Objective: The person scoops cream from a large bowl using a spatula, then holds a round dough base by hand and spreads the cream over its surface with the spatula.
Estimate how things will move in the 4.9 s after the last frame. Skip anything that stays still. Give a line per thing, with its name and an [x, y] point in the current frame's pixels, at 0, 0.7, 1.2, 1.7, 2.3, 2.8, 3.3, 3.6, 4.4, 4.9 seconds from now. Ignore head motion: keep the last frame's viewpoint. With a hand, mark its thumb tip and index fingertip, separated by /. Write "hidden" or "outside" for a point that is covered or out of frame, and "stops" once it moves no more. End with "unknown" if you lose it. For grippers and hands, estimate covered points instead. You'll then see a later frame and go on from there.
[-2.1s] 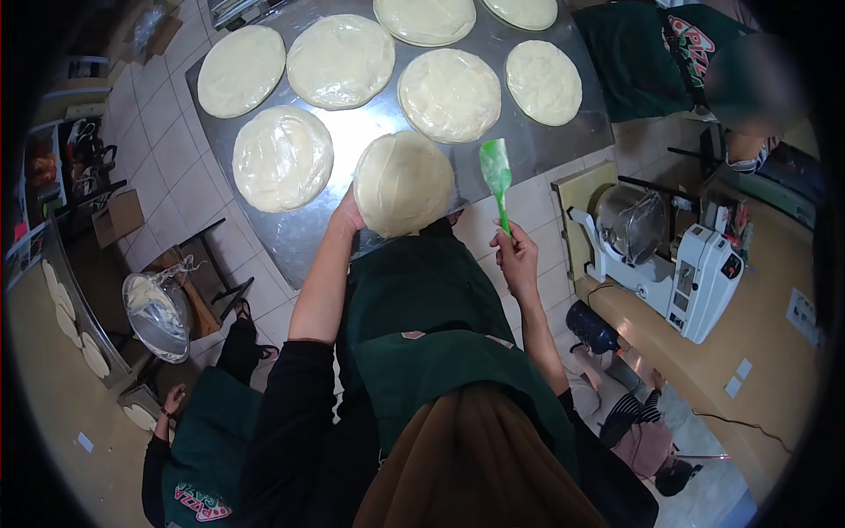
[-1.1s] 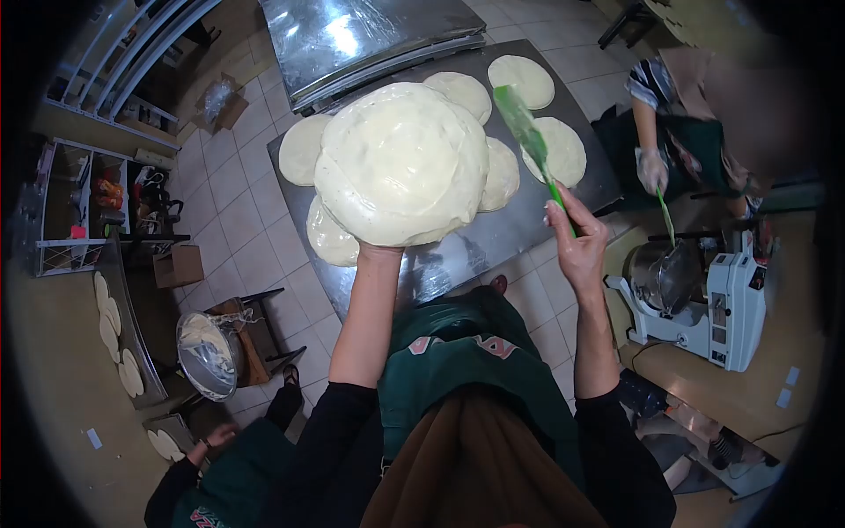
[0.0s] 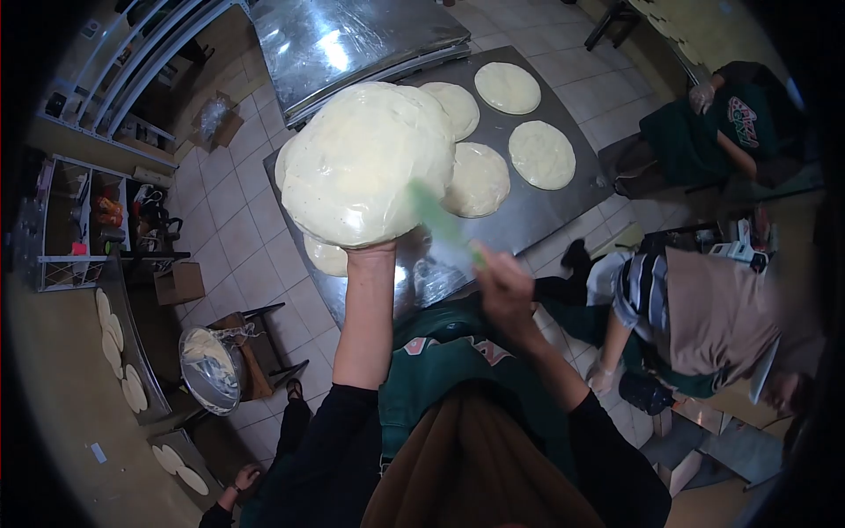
round cream-coated dough base: [367, 164] [349, 166] hidden hidden hidden [399, 198] [390, 186] [384, 177] [402, 179] hidden
green spatula: [453, 234] [444, 239] [532, 147] [507, 158] [503, 204] [435, 308] [509, 204] [484, 212] [523, 166] [440, 296]
left hand: [318, 193]/[356, 151] [308, 216]/[341, 168] unknown
right hand: [475, 273]/[474, 251] [472, 265]/[468, 242] [522, 213]/[518, 189] [508, 211]/[492, 192] [508, 268]/[505, 243] [492, 312]/[475, 295] [511, 264]/[513, 237] [478, 267]/[470, 242] [529, 233]/[526, 203] [496, 306]/[485, 284]

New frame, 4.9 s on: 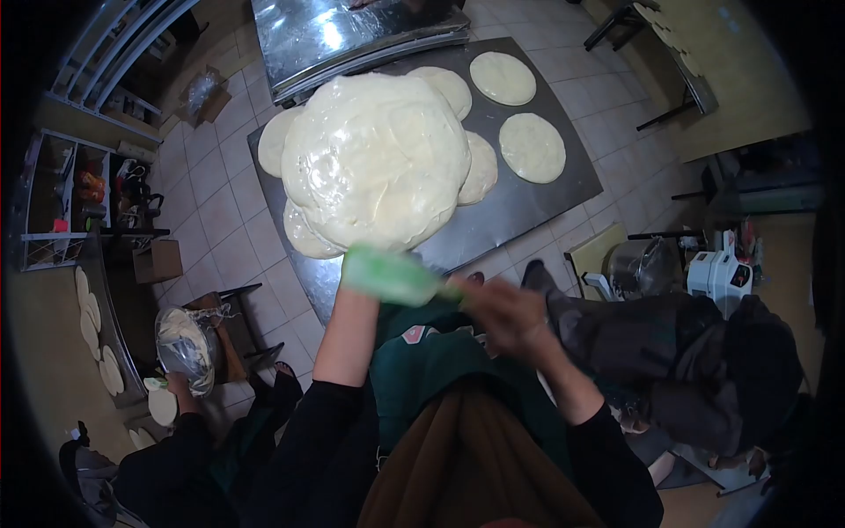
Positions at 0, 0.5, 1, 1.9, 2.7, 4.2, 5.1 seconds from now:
green spatula: [422, 284] [461, 209] [411, 280] [406, 279] [389, 285] [412, 306] [496, 165]
right hand: [481, 298]/[470, 274] [498, 259]/[487, 234] [468, 287]/[457, 268] [435, 298]/[427, 272] [445, 299]/[429, 272] [471, 302]/[456, 280] [481, 226]/[475, 191]

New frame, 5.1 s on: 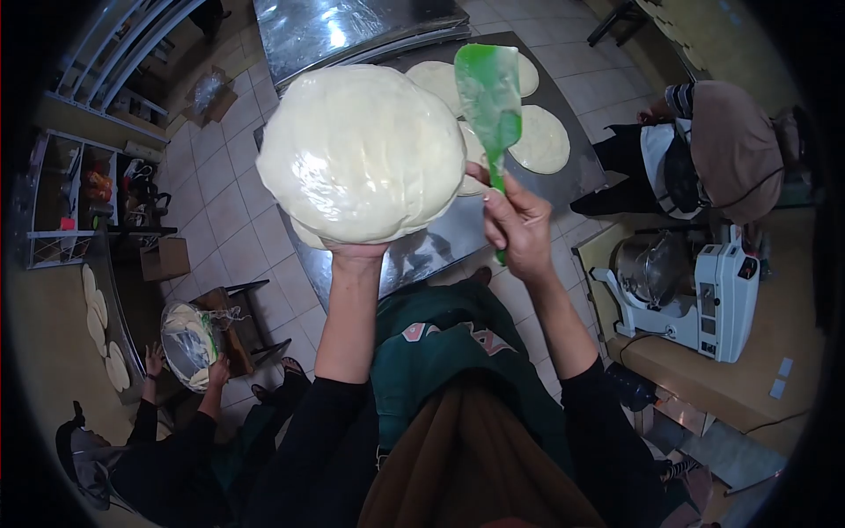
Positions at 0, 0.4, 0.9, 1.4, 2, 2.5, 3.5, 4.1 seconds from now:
round cream-coated dough base: hidden hidden [356, 141] [376, 142] [360, 135] [378, 113] [403, 116] [389, 132]
green spatula: [495, 145] [437, 220] [426, 254] [496, 130] [423, 217] [494, 164] [537, 145] [433, 266]
right hand: [482, 204]/[475, 171] [451, 262]/[444, 233] [443, 272]/[440, 240] [507, 182]/[502, 152] [472, 245]/[461, 216] [494, 217]/[493, 193] [513, 212]/[514, 177] [485, 266]/[475, 240]

